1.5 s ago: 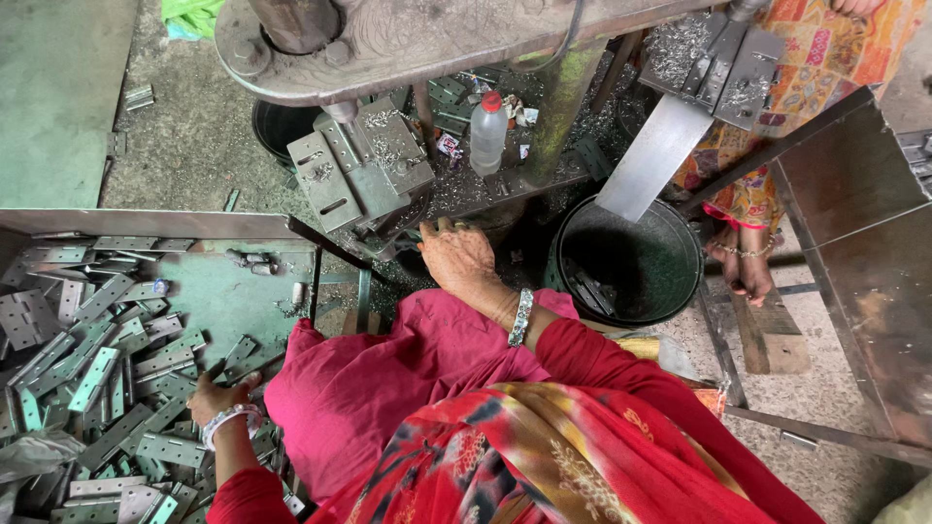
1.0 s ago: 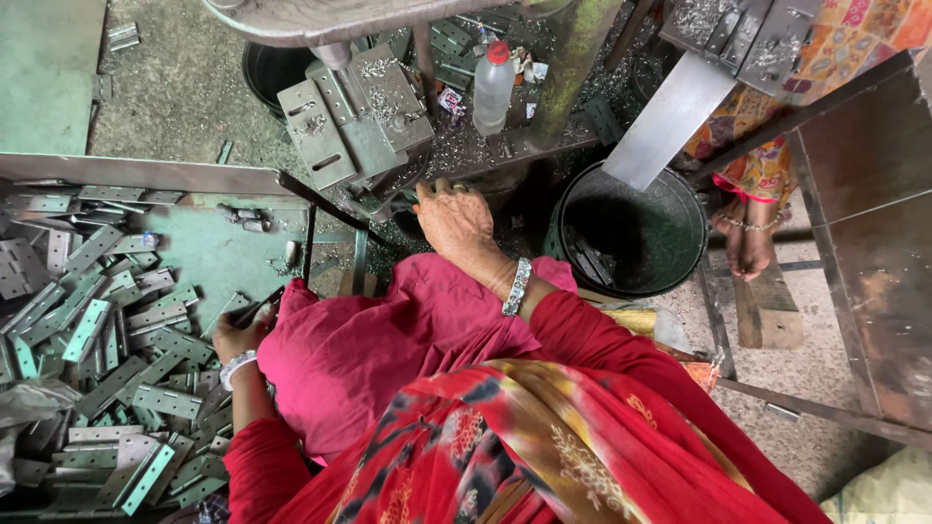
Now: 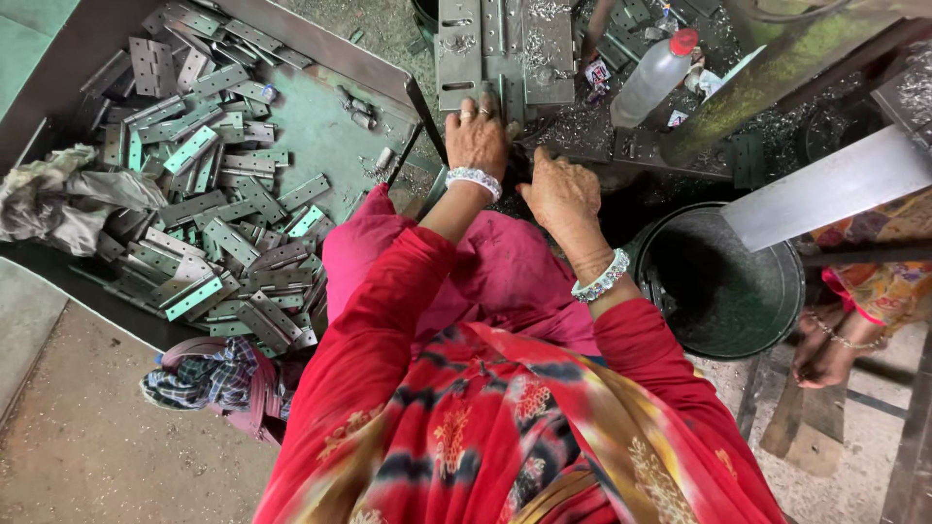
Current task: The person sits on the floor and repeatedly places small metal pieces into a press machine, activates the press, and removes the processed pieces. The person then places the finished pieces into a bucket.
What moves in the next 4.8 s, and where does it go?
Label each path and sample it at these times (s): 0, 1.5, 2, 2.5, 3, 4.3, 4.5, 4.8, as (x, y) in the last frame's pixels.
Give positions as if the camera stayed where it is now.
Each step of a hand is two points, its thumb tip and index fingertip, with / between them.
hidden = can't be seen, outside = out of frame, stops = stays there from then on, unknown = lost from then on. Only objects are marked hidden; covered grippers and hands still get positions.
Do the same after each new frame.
bent press lever with black grip: (520, 163) (528, 200) (533, 200) (532, 192) (527, 195) (527, 176) stops
left hand: (510, 129)/(487, 108) (507, 119)/(491, 100) (490, 105)/(494, 80) (505, 94)/(496, 76) (493, 86)/(485, 57) (493, 70)/(490, 51) (496, 74)/(490, 69) (500, 94)/(485, 61)
right hand: (519, 189)/(542, 162) (529, 224)/(554, 200) (531, 227)/(557, 203) (530, 219)/(555, 198) (524, 220)/(549, 203) (529, 203)/(555, 180) (524, 188)/(552, 162) (561, 127)/(556, 140)

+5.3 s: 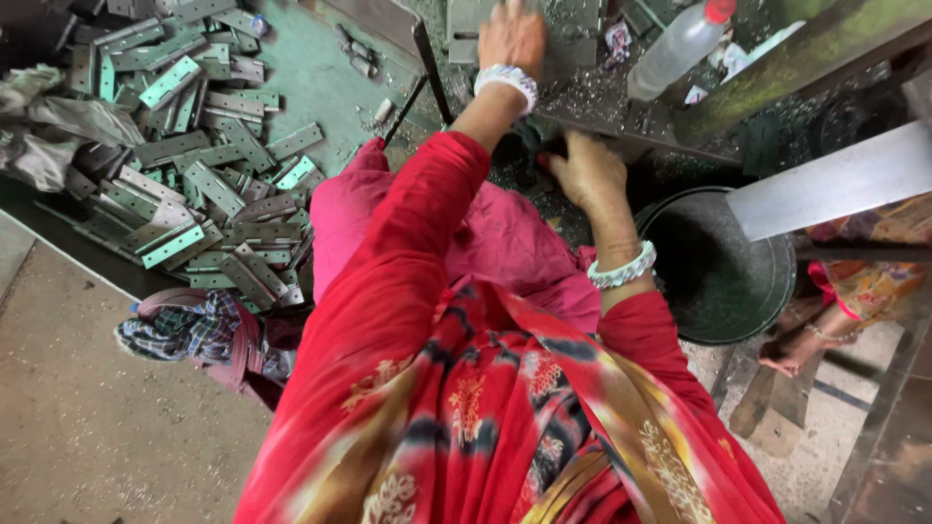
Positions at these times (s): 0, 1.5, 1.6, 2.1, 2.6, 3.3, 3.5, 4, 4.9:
steel hinge with holes: (296, 141) (296, 141) (296, 141) (296, 141) (294, 126) (292, 109) (303, 96) (315, 102) (601, 125)
bent press lever with black grip: (533, 143) (539, 157) (541, 181) (539, 199) (545, 159) (593, 158) (579, 162) (574, 180) (585, 171)
right hand: (540, 165)/(561, 132) (536, 187)/(560, 161) (533, 190)/(557, 165) (528, 206)/(553, 182) (670, 161)/(612, 119) (584, 149)/(601, 141) (568, 150)/(583, 143) (558, 169)/(576, 153) (584, 151)/(632, 98)

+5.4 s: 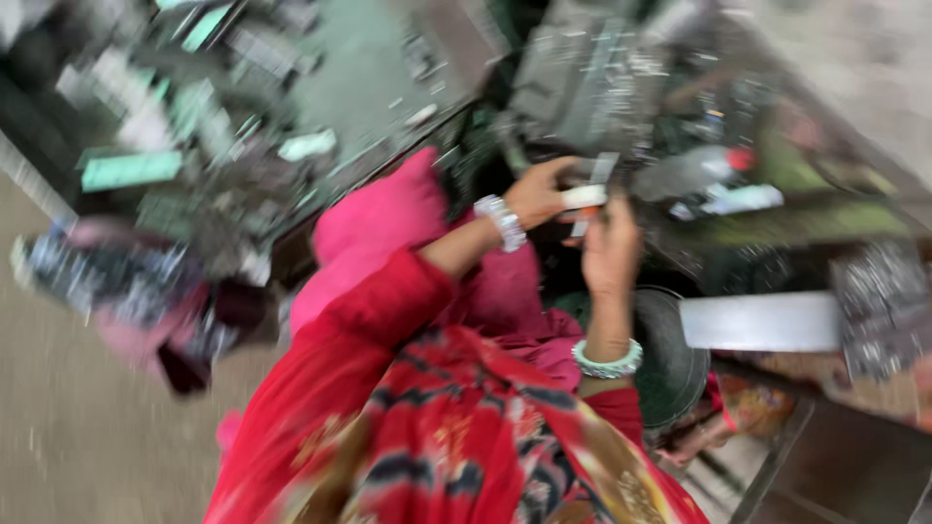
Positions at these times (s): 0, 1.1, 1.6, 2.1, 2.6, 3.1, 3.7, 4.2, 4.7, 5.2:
steel hinge with holes: (594, 195) (588, 193) (612, 183) (559, 111) hidden hidden hidden hidden hidden hidden
bent press lever with black grip: hidden hidden hidden (566, 205) (551, 240) (550, 250) (548, 262) (536, 250) (541, 250) (549, 242)
left hand: (594, 196)/(599, 177) (556, 173)/(552, 161) (578, 173)/(580, 159) (560, 138)/(550, 126) (565, 117)/(555, 101) (576, 120)/(572, 103) (569, 119)/(573, 85) (550, 113)/(552, 86) (554, 106)/(559, 79) (582, 84)/(586, 51)
right hand: (592, 202)/(603, 173) (582, 196)/(585, 177) (618, 187)/(615, 177) (557, 217)/(584, 187) (539, 248)/(568, 218) (541, 253)/(567, 232) (537, 261)/(564, 244) (526, 264)/(553, 244) (529, 260)/(555, 242) (543, 247)/(565, 231)

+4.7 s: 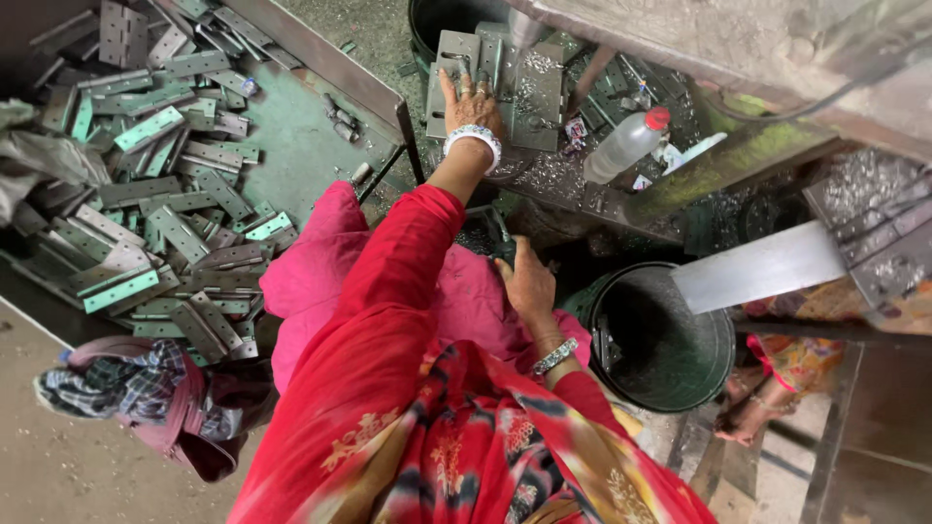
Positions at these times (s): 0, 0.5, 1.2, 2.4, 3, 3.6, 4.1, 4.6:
bent press lever with black grip: (504, 249) (511, 240) (503, 198) (504, 208) (501, 230) (510, 213) stops
left hand: (486, 114)/(486, 89) (507, 89)/(504, 59) (483, 169)/(479, 131) (505, 136)/(493, 108) (490, 134)/(477, 106) (494, 128)/(482, 100) (492, 125)/(487, 96) (494, 112)/(491, 85)
right hand: (493, 260)/(513, 238) (504, 245)/(521, 226) (503, 212)/(523, 206) (504, 226)/(530, 202) (492, 248)/(517, 228) (499, 237)/(525, 218) (502, 243)/(526, 228) (499, 229)/(526, 217)

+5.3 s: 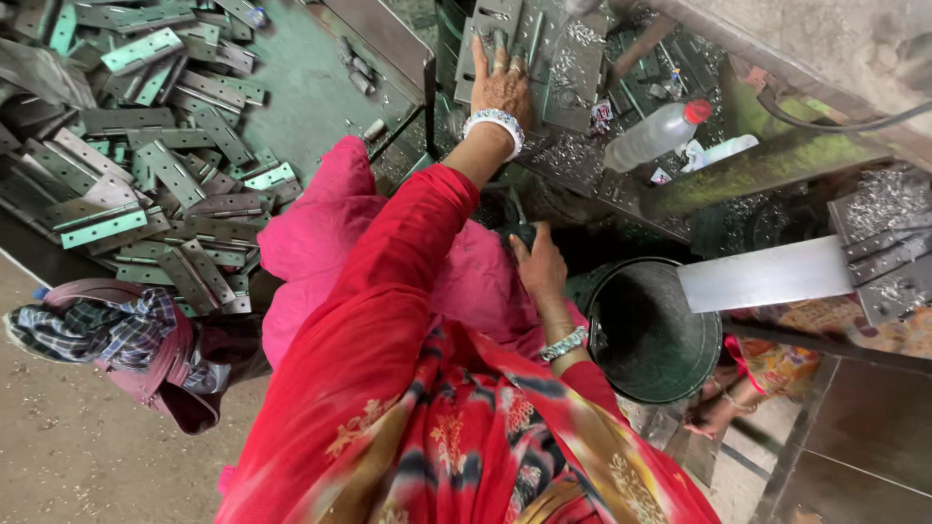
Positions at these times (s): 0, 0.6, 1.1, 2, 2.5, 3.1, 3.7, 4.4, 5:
steel hinge with holes: hidden hidden hidden hidden hidden (506, 155) (543, 197) (550, 196) (535, 136)
bent press lever with black grip: (523, 236) (534, 205) (514, 252) (543, 207) (539, 201) (552, 206) hidden hidden hidden
left hand: (527, 98)/(529, 63) (535, 94)/(532, 62) (525, 97)/(523, 63) (280, 164)/(281, 161) (311, 180)/(299, 165) (491, 150)/(500, 122) (553, 179)/(545, 166) (553, 187)/(533, 140) (528, 163)/(545, 133)
right hand: (514, 235)/(537, 226) (525, 225)/(552, 212) (509, 254)/(530, 240) (548, 214)/(568, 205) (538, 217)/(561, 199) (542, 207)/(576, 169) (557, 203)/(575, 174) (563, 209)/(569, 182) (570, 200)/(574, 182)

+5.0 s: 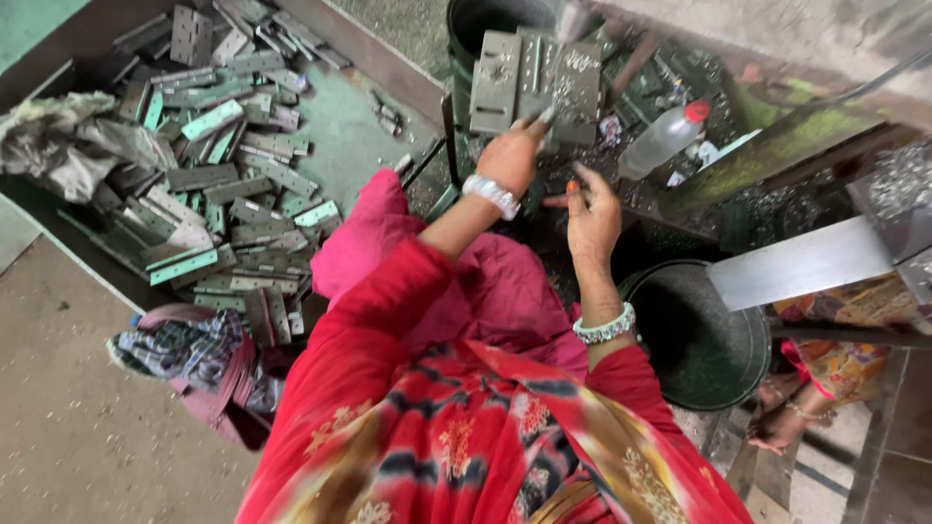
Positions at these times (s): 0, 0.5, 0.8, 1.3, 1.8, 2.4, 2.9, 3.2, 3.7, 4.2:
steel hinge with holes: (536, 128) (512, 107) hidden hidden hidden hidden hidden hidden hidden hidden
bent press lever with black grip: hidden (546, 188) (543, 180) (543, 228) (535, 229) (537, 215) (530, 218) (532, 221) (532, 228) (531, 231)
left hand: (532, 155)/(546, 124) (529, 144)/(521, 124) (538, 127)/(523, 115) (531, 113)/(521, 93) (519, 107)/(508, 91) (519, 105)/(509, 77) (520, 105)/(509, 81) (519, 101)/(513, 76) (521, 98)/(514, 71) (515, 84)/(514, 57)
right hand: (573, 184)/(576, 166) (542, 213)/(563, 177) (541, 217)/(562, 161) (530, 239)/(557, 214) (526, 245)/(553, 222) (522, 236)/(552, 220) (521, 237)/(550, 218) (519, 234)/(547, 216) (521, 239)/(549, 223) (521, 243)/(548, 224)

